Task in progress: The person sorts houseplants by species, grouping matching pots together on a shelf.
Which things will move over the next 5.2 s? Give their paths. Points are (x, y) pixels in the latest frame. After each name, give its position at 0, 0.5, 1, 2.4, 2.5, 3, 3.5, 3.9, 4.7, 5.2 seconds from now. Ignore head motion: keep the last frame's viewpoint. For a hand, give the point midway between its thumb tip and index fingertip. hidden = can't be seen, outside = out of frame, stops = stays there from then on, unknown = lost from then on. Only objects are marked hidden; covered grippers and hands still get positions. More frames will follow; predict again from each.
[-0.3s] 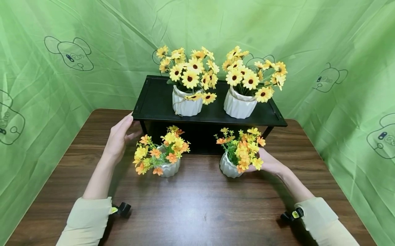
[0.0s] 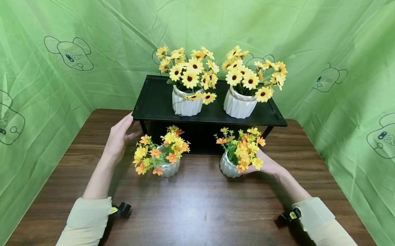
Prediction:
white pot of orange and yellow flowers: (236, 155) (236, 155) (237, 151) (232, 135) stops
right hand: (242, 157) (241, 156) (242, 153) (233, 135) (233, 135) (233, 134) (233, 135) (233, 135) (235, 135) (241, 139)

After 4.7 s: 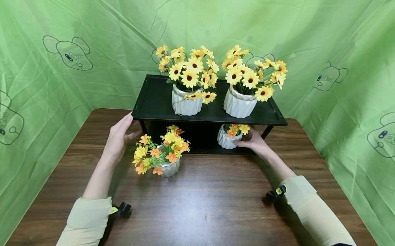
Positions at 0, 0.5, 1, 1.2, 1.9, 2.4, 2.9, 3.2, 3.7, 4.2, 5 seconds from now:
right hand: (235, 135) (241, 138) (246, 144) (245, 148) (228, 154) (213, 152) (199, 152) (190, 153) (176, 156) (167, 158) (165, 158)

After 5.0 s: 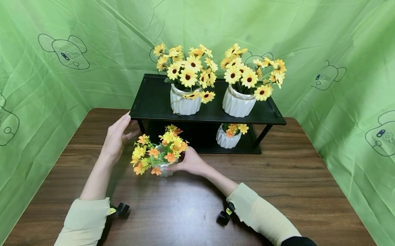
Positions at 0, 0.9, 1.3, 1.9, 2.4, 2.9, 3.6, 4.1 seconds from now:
white pot of orange and yellow flowers: (162, 153) (169, 150) (175, 146) (181, 137) (183, 133) stops
right hand: (164, 158) (171, 155) (176, 148) (183, 139) (187, 139) (184, 133) (187, 137) (185, 133)

